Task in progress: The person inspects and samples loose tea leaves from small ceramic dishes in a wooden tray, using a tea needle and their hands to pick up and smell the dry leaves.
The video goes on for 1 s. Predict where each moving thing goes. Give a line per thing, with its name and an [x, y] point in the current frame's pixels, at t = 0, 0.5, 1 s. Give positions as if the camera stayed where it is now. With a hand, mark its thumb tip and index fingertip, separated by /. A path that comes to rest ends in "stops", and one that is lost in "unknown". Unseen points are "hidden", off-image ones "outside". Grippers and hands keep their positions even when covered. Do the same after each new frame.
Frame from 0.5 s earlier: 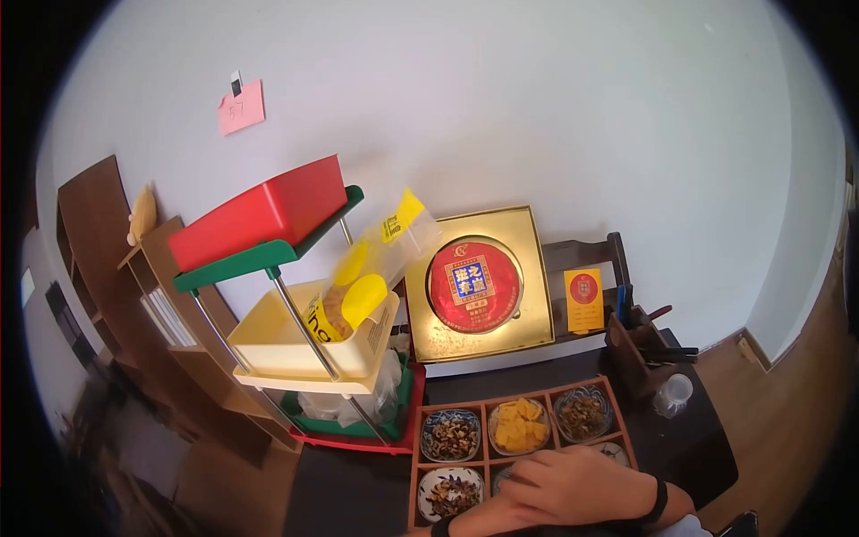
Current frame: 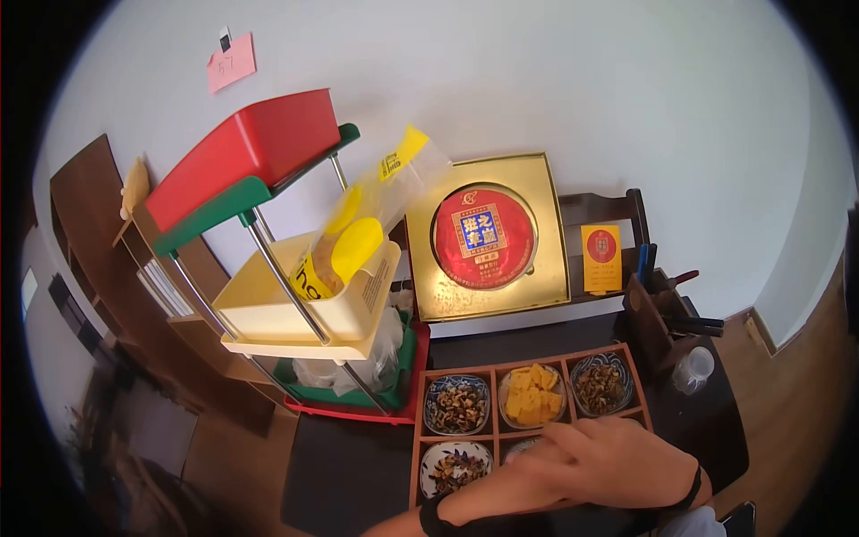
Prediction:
right hand: [549, 488]/[511, 459] [560, 483]/[512, 472] [558, 470]/[514, 456]

